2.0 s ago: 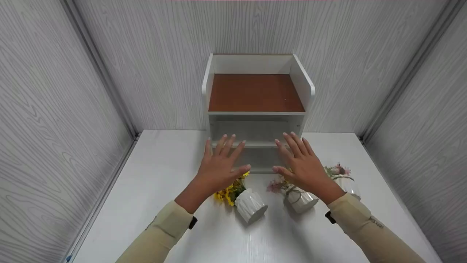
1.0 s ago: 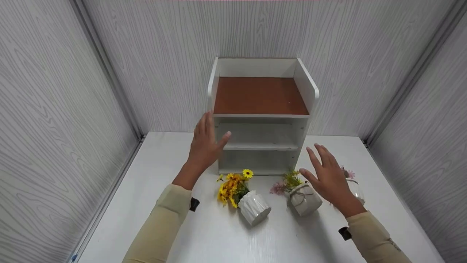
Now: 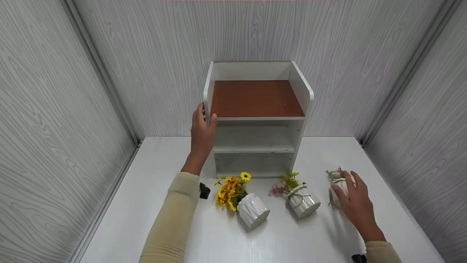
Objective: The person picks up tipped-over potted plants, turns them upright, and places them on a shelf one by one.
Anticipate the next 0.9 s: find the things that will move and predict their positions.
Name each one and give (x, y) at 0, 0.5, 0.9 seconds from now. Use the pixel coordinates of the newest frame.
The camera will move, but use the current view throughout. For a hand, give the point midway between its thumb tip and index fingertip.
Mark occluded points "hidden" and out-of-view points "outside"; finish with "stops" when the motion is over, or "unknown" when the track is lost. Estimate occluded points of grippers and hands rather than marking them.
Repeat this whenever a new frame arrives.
right hand: (336, 175) (342, 185) (343, 185)

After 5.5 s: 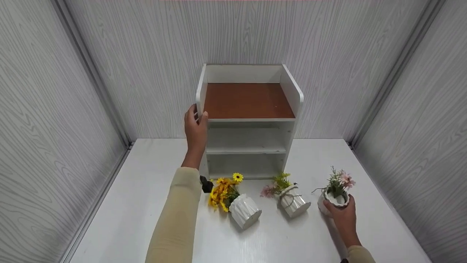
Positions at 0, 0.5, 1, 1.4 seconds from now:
white pot with pink flowers: (335, 196) (336, 196) (337, 192) (328, 179)
right hand: (334, 193) (334, 193) (334, 187) (326, 177)

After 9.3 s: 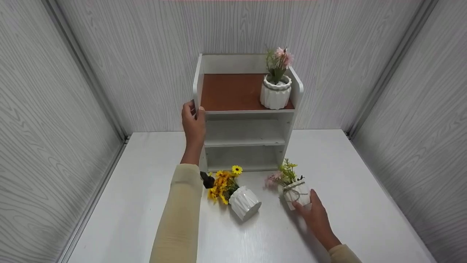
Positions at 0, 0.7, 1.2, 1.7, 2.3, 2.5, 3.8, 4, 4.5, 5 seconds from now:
white pot with pink and yellow flowers: (293, 188) (300, 192) (302, 196) (297, 192) (289, 187) stops
right hand: (300, 191) (301, 198) (300, 200) (295, 196) (288, 190) (287, 188) (289, 183) stops

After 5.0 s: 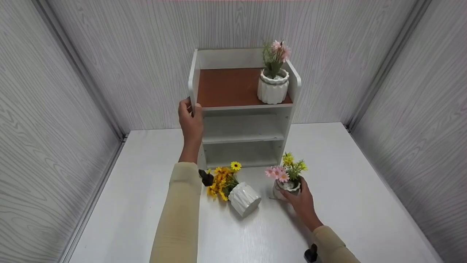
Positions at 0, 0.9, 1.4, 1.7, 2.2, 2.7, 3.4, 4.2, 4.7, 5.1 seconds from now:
white pot with pink and yellow flowers: (287, 183) (287, 182) (286, 174) (283, 169) (274, 156) (265, 142) (253, 118) (242, 93) (240, 86) hidden
right hand: (287, 179) (286, 177) (286, 171) (283, 166) (274, 153) (265, 139) (253, 114) (243, 90) (240, 83) unknown

